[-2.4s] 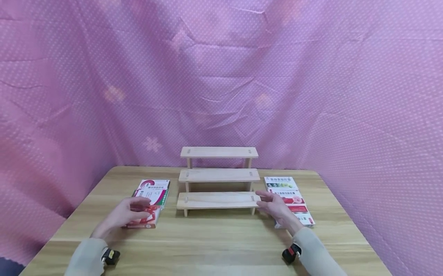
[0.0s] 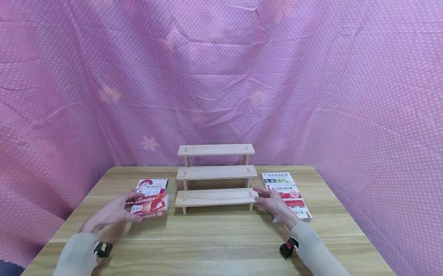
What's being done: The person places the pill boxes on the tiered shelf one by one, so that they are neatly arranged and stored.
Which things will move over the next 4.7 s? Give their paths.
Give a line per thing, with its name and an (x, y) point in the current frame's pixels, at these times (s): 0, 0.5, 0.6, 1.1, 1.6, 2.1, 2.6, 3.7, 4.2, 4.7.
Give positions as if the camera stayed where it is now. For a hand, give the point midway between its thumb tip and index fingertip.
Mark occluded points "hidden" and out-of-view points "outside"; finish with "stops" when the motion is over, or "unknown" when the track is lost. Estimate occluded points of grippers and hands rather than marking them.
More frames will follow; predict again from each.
red pill box: (150, 205) (161, 189) (165, 187) (187, 171) (200, 159) (213, 153) (223, 150) (232, 146) stops
left hand: (139, 206) (154, 188) (157, 186) (176, 173) (190, 162) (203, 155) (213, 150) (222, 146) (220, 147) (207, 158)

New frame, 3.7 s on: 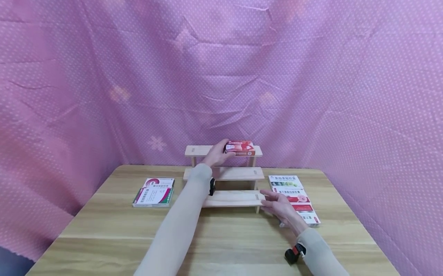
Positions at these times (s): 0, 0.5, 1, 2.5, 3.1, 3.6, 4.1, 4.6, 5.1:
white, magenta and green pill box: (153, 197) (153, 197) (153, 197) (153, 197) (153, 197) (157, 198) (157, 201) (158, 202) (159, 190)
left hand: (230, 147) (228, 149) (215, 160) (161, 185) (153, 191) (150, 195) (150, 200) (146, 202) (145, 192)

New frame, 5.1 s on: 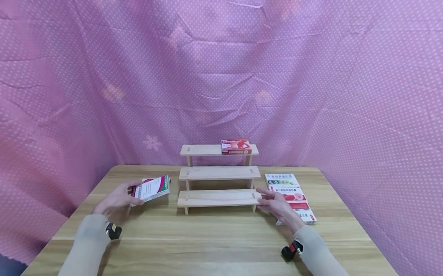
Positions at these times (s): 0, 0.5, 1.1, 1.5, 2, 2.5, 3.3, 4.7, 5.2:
white, magenta and green pill box: (150, 189) (153, 175) (166, 160) (176, 157) (182, 152) (191, 146) (202, 150) stops
left hand: (140, 192) (143, 180) (155, 166) (164, 163) (171, 158) (179, 152) (190, 149) (195, 149) (194, 149)

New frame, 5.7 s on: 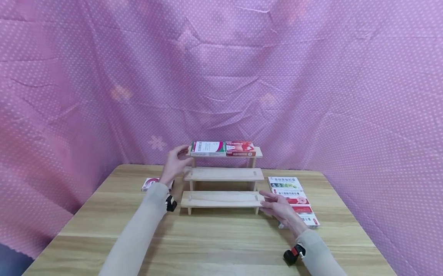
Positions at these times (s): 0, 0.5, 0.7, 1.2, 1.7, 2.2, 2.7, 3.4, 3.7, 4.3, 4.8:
white pill box with maroon arcs: (152, 183) (152, 183) (152, 183) (152, 183) (158, 183) (158, 181) (160, 181) (163, 184) (164, 178) (167, 172) (173, 168)
left hand: (188, 152) (176, 157) (171, 162) (160, 175) (155, 181) (154, 186) (155, 186) (155, 190) (156, 186) (157, 180) (161, 178)

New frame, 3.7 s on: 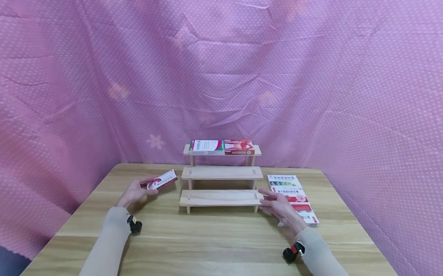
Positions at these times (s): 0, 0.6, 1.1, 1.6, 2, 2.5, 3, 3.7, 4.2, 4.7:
white pill box with maroon arcs: (161, 181) (164, 175) (170, 172) (182, 173) (190, 172) (197, 172) (202, 171) stops
left hand: (154, 185) (156, 179) (160, 177) (171, 176) (179, 174) (185, 172) (190, 170) (190, 166) stops

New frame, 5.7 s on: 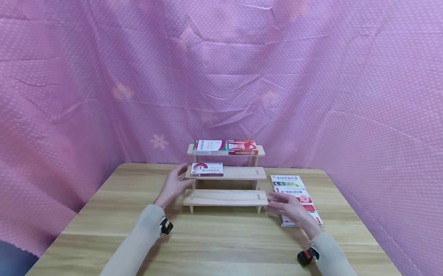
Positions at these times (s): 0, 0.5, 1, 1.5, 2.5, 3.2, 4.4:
white and red pill box with flower: (302, 215) (302, 215) (300, 216) (293, 217) (290, 214) (286, 200) (260, 175)
left hand: (188, 172) (183, 183) (183, 193) (183, 194) (183, 194) (185, 195) (188, 196)
right hand: (267, 197) (285, 200) (300, 205) (299, 215) (300, 215) (295, 204) (269, 179)

